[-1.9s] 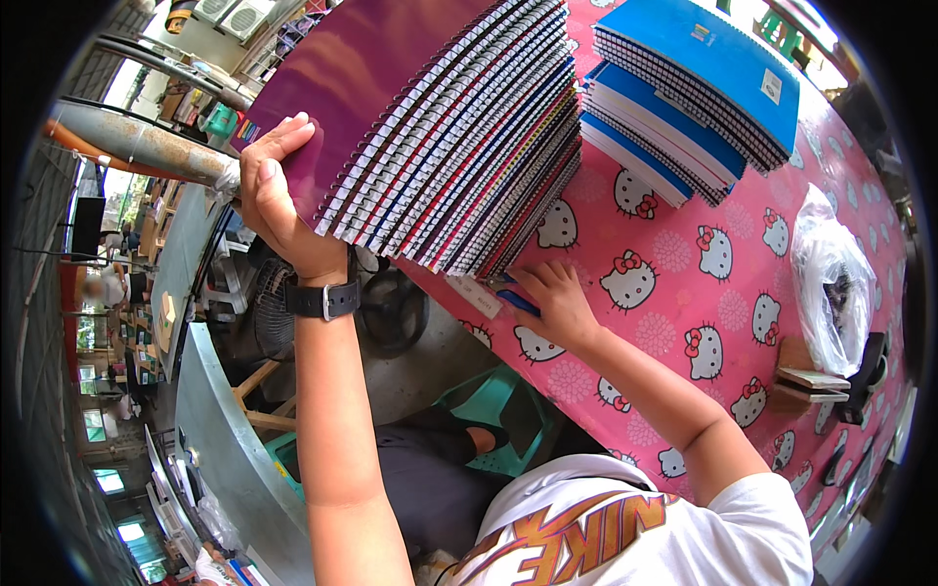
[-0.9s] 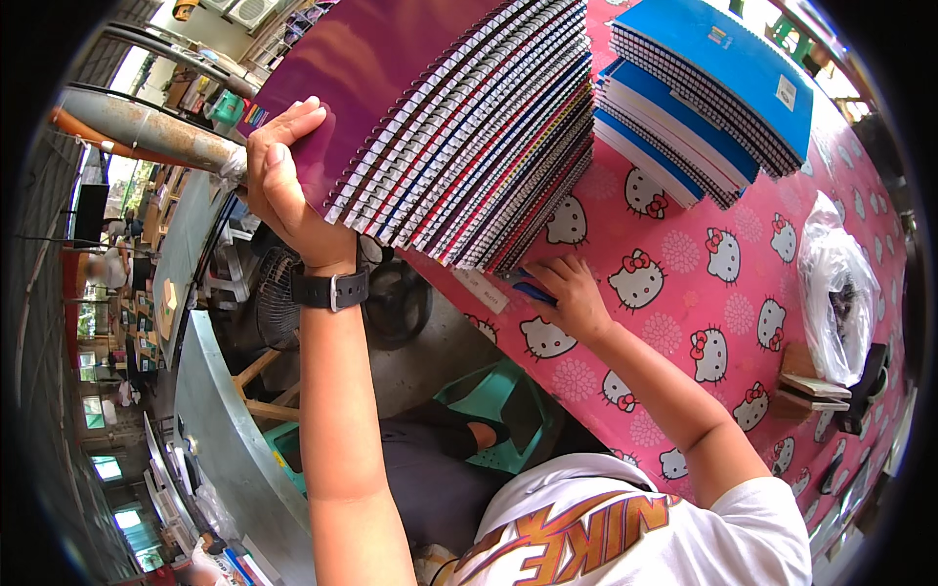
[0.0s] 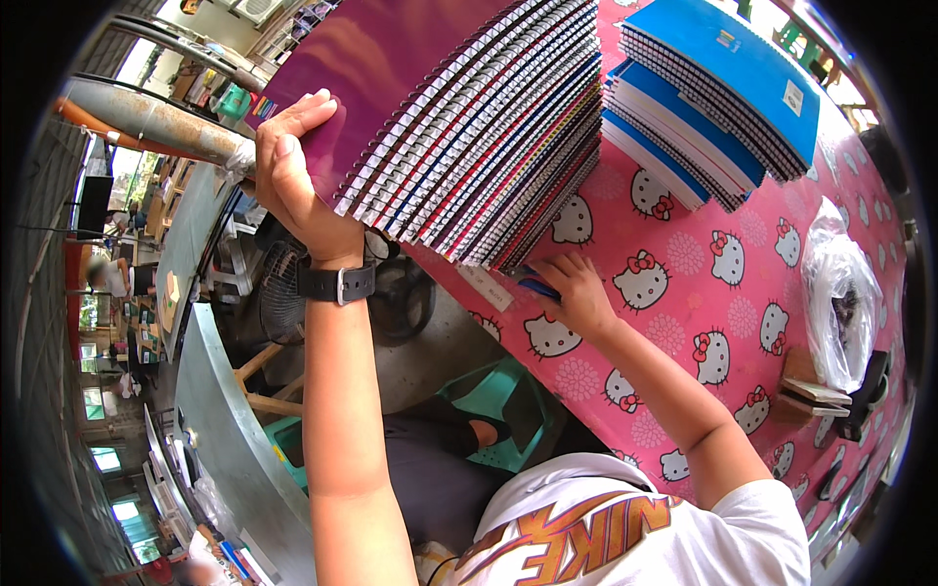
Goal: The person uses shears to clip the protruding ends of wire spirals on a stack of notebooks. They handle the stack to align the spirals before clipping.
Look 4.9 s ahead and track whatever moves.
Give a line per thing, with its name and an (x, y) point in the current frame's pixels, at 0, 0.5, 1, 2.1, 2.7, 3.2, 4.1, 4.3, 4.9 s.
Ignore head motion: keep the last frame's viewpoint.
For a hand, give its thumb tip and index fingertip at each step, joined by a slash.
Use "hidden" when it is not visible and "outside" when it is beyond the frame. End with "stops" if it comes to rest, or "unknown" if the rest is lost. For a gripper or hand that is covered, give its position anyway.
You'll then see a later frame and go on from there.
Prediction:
blue-handled wire shears: (536, 284) (538, 288) (528, 302) (567, 295) (571, 292) (585, 294) (537, 290) (532, 284) (539, 282)
left hand: (276, 144)/(326, 105) (283, 142)/(321, 102) (280, 143)/(330, 104) (317, 119)/(352, 120) (317, 118)/(353, 117) (314, 107)/(357, 102) (274, 146)/(322, 108) stops
right hand: (537, 299)/(535, 263) (539, 299)/(537, 263) (535, 297)/(531, 300) (580, 304)/(568, 272) (593, 277)/(576, 286) (584, 290)/(573, 282) (548, 309)/(542, 270) (544, 307)/(539, 266) (548, 302)/(540, 263)

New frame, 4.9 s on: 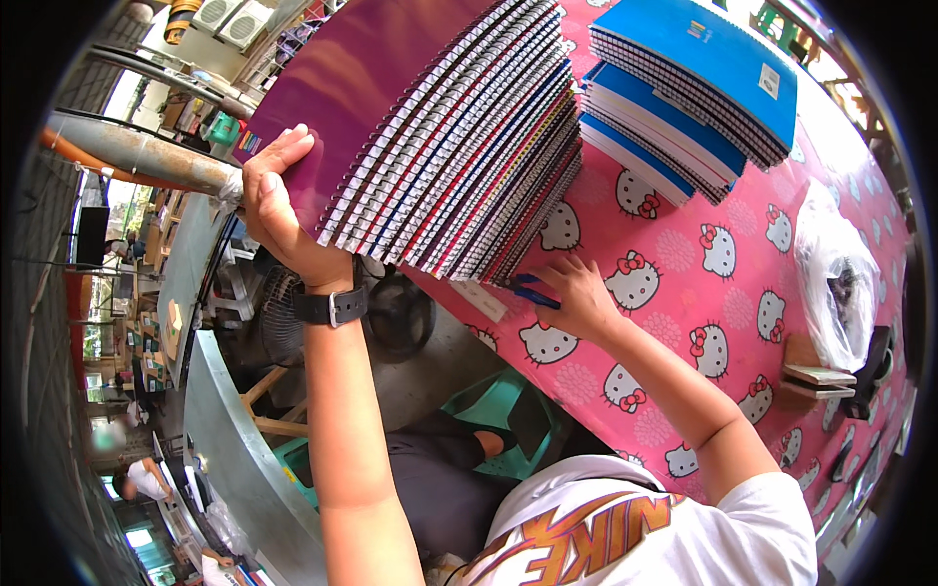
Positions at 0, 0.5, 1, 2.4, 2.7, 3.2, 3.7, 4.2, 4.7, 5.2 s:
tall stack of spiral notebooks with purple cover: (431, 132) (431, 132) (431, 132) (431, 132) (431, 132) (431, 132) (431, 132) (431, 132) (431, 132) (433, 113)
blue-handled wire shears: (531, 290) (540, 298) (528, 292) (529, 294) (544, 295) (530, 289) (529, 292) (525, 285) (626, 284) (626, 284)
left hand: (260, 183)/(302, 140) (256, 184)/(298, 140) (261, 179)/(295, 136) (264, 178)/(298, 133) (264, 178)/(302, 135) (263, 177)/(299, 132) (262, 179)/(306, 135) (272, 172)/(308, 130) (432, 270)/(417, 249) (417, 219)/(415, 197)
right hand: (541, 309)/(530, 271) (535, 301)/(534, 304) (540, 308)/(533, 279) (542, 311)/(536, 279) (531, 291)/(538, 303) (548, 306)/(534, 276) (547, 310)/(536, 279) (542, 298)/(549, 292) (598, 190)/(591, 164) (600, 174)/(595, 154)

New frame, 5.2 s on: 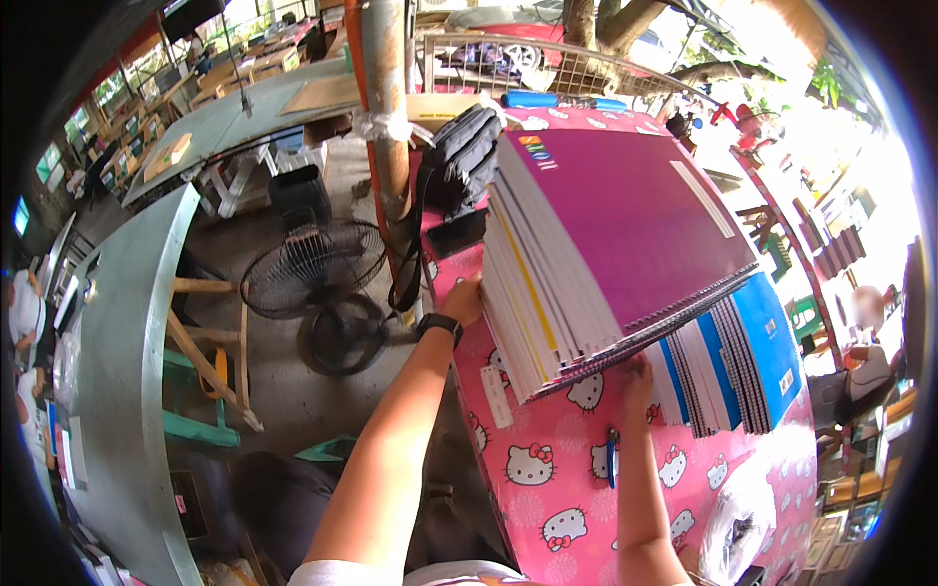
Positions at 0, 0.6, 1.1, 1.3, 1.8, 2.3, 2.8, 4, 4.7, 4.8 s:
tall stack of spiral notebooks with purple cover: (608, 256) (616, 263) (616, 286) (615, 289) (618, 307) (629, 312) (636, 324) (590, 309) (632, 307) (634, 305)
blue-handled wire shears: (611, 454) (611, 454) (611, 454) (611, 454) (611, 454) (611, 454) (611, 454) (611, 454) (611, 470) (615, 474)
left hand: (475, 292)/(488, 274) (489, 291)/(488, 277) (474, 330)/(477, 321) (476, 357)/(477, 347) (505, 433)/(509, 421) (481, 273)/(492, 249) (502, 267)/(507, 272) (425, 390)/(429, 377) (475, 411)/(479, 394) (479, 438)/(491, 416)
right hand: (627, 366)/(632, 349) (629, 368)/(625, 353) (647, 361)/(641, 350) (656, 357)/(649, 346) (662, 377)/(654, 367) (662, 396)/(654, 386) (660, 406)/(651, 396) (626, 411)/(605, 393) (576, 476)/(622, 456) (573, 484)/(623, 464)

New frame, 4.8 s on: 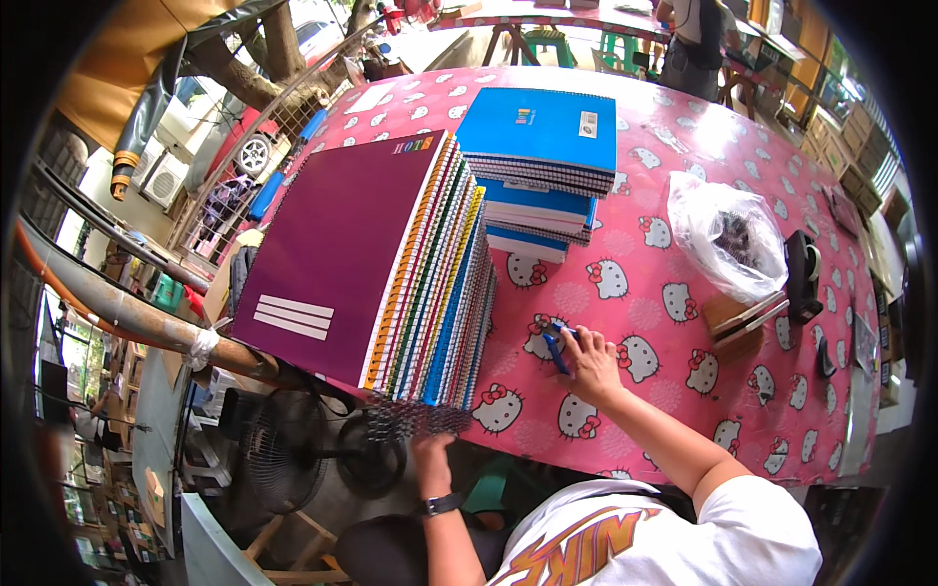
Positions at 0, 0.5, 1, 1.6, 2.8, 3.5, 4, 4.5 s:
tall stack of spiral notebooks with purple cover: (371, 278) (370, 275) (367, 281) (353, 295) stops
blue-handled wire shears: (555, 347) (540, 350) (548, 354) (566, 335) (405, 382) (410, 383) (413, 381) (422, 383)
left hand: (448, 434)/(439, 414) (476, 408)/(436, 400) (457, 407)/(433, 411) (381, 455)/(362, 439) (344, 400)/(344, 394) (333, 392)/(348, 397) (317, 405)/(345, 410) (317, 401)/(346, 411)
right hand: (553, 380)/(566, 326) (548, 357)/(536, 343) (564, 361)/(549, 353) (573, 351)/(571, 330) (449, 375)/(443, 342) (451, 381)/(437, 338) (456, 384)/(432, 334) (463, 385)/(448, 348)

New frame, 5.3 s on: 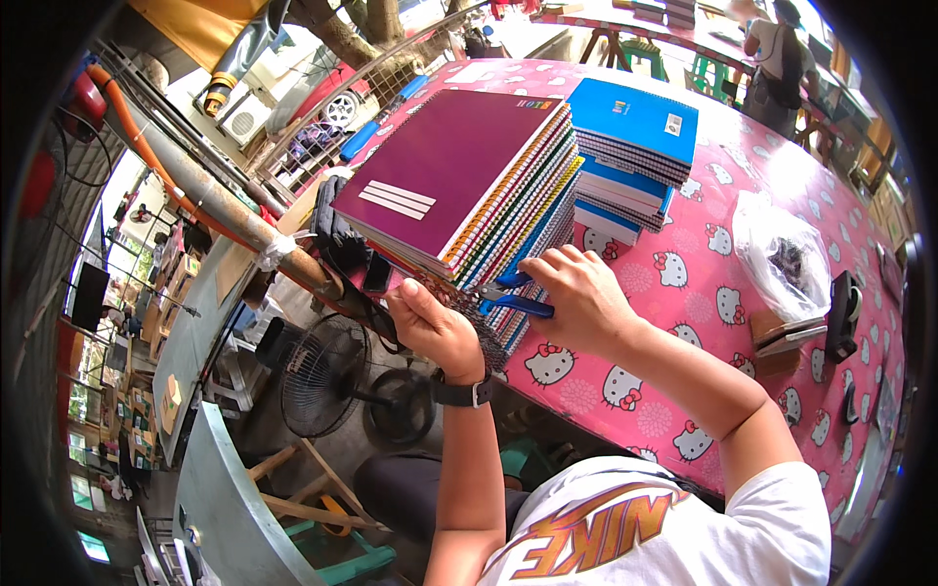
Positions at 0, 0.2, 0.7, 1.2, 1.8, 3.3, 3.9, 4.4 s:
blue-handled wire shears: (511, 294) (511, 293) (511, 302) (525, 300) (522, 305) (522, 305) (534, 314) (536, 319)
left hand: (404, 281)/(428, 298) (403, 280)/(423, 294) (416, 322)/(444, 298) (435, 302)/(450, 302) (440, 299)/(457, 303) (427, 304)/(448, 302) (439, 303)/(452, 306) (436, 303)/(447, 308)
right hand: (536, 312)/(534, 275) (537, 311)/(537, 285) (538, 322)/(529, 278) (548, 322)/(543, 280) (543, 322)/(540, 293) (547, 329)/(544, 287) (558, 333)/(546, 291) (557, 334)/(562, 313)

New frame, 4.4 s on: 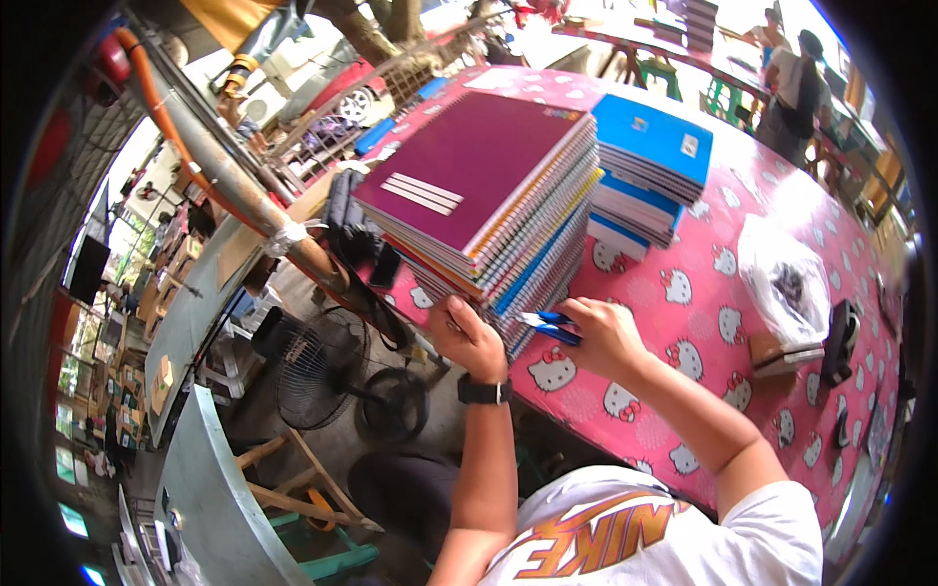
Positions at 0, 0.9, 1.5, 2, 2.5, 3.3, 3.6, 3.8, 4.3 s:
blue-handled wire shears: (548, 324) (598, 337) (622, 344) (618, 353) (606, 334) (533, 326) stops
bunch of dark wire spiral clippings: (466, 312) (621, 341) (783, 277) hidden hidden hidden hidden hidden hidden
left hand: (454, 298)/(463, 305) (621, 359)/(616, 331) (497, 385)/(494, 380) (492, 339)/(480, 327) (505, 327)/(494, 322) stops
right hand: (567, 340)/(574, 319) (638, 307)/(625, 311) (805, 252)/(802, 243) (613, 389)/(619, 336) (608, 364)/(607, 346) (562, 345)/(562, 308) (572, 335)/(568, 310) (572, 338)/(571, 303) (568, 340)/(566, 314)

